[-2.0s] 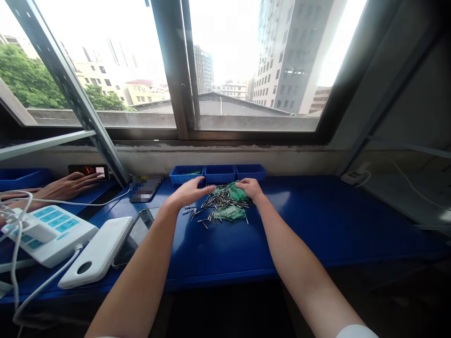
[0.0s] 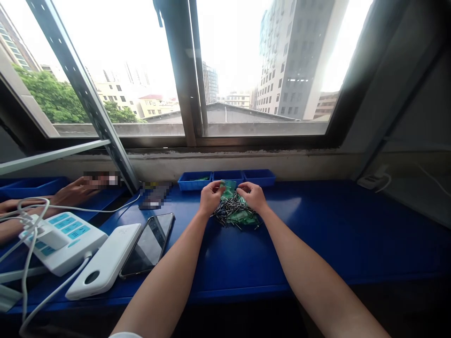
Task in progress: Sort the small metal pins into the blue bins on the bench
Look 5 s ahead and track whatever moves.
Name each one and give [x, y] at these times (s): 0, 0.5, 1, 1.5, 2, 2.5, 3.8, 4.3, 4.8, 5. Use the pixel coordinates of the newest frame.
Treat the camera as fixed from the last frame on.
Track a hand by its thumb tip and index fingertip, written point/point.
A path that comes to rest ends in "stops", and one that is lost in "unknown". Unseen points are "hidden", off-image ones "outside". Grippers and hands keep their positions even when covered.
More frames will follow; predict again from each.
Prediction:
small green plastic bag: [229, 187] [200, 171] [203, 179] [203, 179] [203, 179] [203, 179] hidden hidden hidden hidden
small green plastic bag: hidden hidden [245, 199] [245, 199] [246, 197] [231, 192] hidden [207, 177] stops
left hand: [224, 186]/[222, 183] [198, 166]/[194, 167] [200, 174]/[200, 173] [222, 196]/[225, 193] [226, 194]/[227, 191] [232, 195]/[232, 193] unknown
right hand: [238, 190]/[238, 189] [241, 191]/[239, 192] [247, 189]/[244, 189] [247, 197]/[254, 201] [247, 190]/[250, 193] [235, 192]/[238, 191] [241, 190]/[240, 190] [249, 191]/[246, 189] [251, 197]/[256, 198] [247, 199]/[256, 200]

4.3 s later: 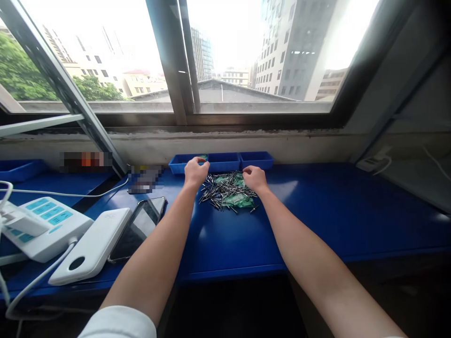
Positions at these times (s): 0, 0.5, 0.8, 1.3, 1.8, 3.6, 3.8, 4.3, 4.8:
small green plastic bag: [239, 181] [239, 181] [239, 181] [239, 181] [233, 172] hidden [198, 160] stops
left hand: [207, 164]/[205, 163] [219, 177]/[218, 174] [227, 182]/[222, 177] [227, 181]/[223, 177] [229, 176]/[227, 169] [206, 160]/[205, 157] [213, 172]/[213, 169] [230, 191]/[234, 190] [234, 203]/[238, 198]
right hand: [245, 175]/[242, 173] [248, 181]/[253, 182] [243, 182]/[252, 184] [248, 177]/[249, 178] [235, 168]/[241, 169] [241, 179]/[243, 175] [242, 179]/[242, 176] stops

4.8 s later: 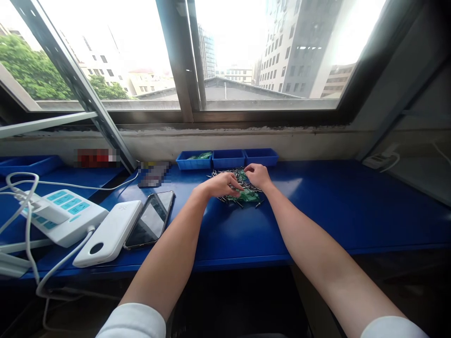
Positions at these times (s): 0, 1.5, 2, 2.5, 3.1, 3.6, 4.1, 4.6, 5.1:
small green plastic bag: [242, 193] [215, 153] [203, 156] [203, 156] [203, 156] [203, 156] [203, 156] hidden hidden
small green plastic bag: [252, 196] [252, 196] [252, 196] [252, 196] [243, 179] [234, 168] [232, 166] [204, 160] [200, 157]
left hand: [240, 196]/[243, 192] [212, 154]/[209, 151] [215, 164]/[212, 159] [239, 201]/[244, 193] [242, 175]/[241, 178] [234, 174]/[230, 167] [231, 169]/[225, 159] [206, 162]/[204, 161] [205, 158]/[192, 148]
right hand: [248, 173]/[244, 173] [236, 170]/[239, 163] [239, 171]/[237, 170] [246, 170]/[244, 171] [245, 159]/[241, 169] [236, 168]/[237, 168] [236, 167]/[237, 167] [236, 169]/[236, 174] [234, 171]/[234, 176]

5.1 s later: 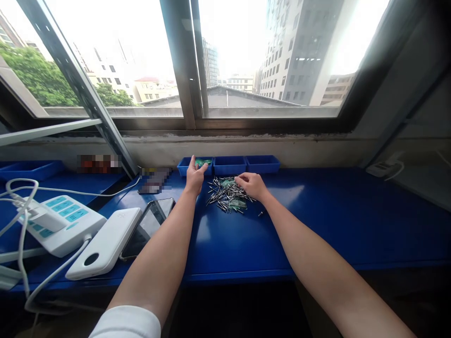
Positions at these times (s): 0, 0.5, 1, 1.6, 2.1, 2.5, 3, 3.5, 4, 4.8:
left hand: [207, 165]/[194, 154] [210, 168]/[202, 160] [211, 165]/[200, 163] [217, 163]/[208, 158] [238, 186]/[234, 179] [237, 187]/[237, 184] [235, 182]/[237, 181] [234, 178]/[233, 184] [235, 183]/[235, 177] [232, 180]/[233, 175]

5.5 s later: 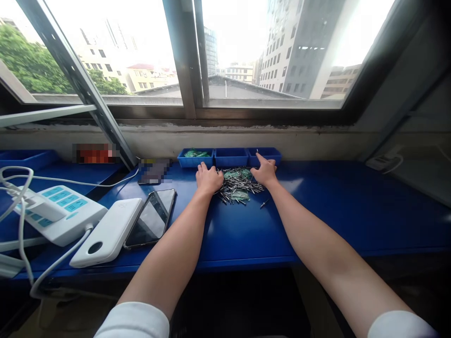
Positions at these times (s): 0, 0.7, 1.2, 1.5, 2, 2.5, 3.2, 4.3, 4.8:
left hand: [221, 171]/[214, 169] [227, 173]/[218, 171] [225, 171]/[219, 174] [222, 169]/[217, 170] [223, 168]/[218, 171] [237, 171]/[236, 169] [232, 171]/[233, 172] [226, 171]/[224, 169] [236, 176]/[232, 172]
right hand: [253, 169]/[257, 154] [255, 168]/[256, 155] [254, 163]/[253, 159] [244, 175]/[240, 174] [242, 179]/[242, 178] [241, 171]/[242, 177] [240, 170]/[238, 169] [252, 165]/[255, 158] [241, 175]/[241, 176]

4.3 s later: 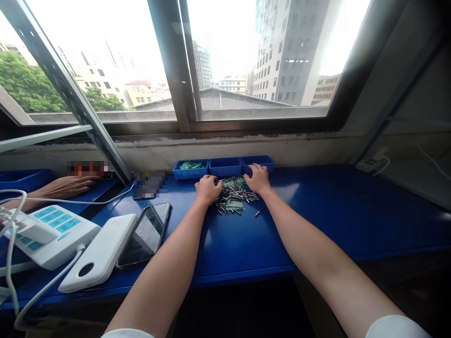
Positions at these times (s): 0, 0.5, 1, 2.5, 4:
left hand: [221, 181]/[219, 179] [231, 186]/[227, 182] [231, 187]/[228, 183] [227, 176]/[225, 176] [254, 233]/[254, 231]
right hand: [246, 174]/[249, 166] [235, 184]/[236, 186] [235, 186]/[236, 187] [232, 180]/[230, 179] [289, 139]/[290, 128]

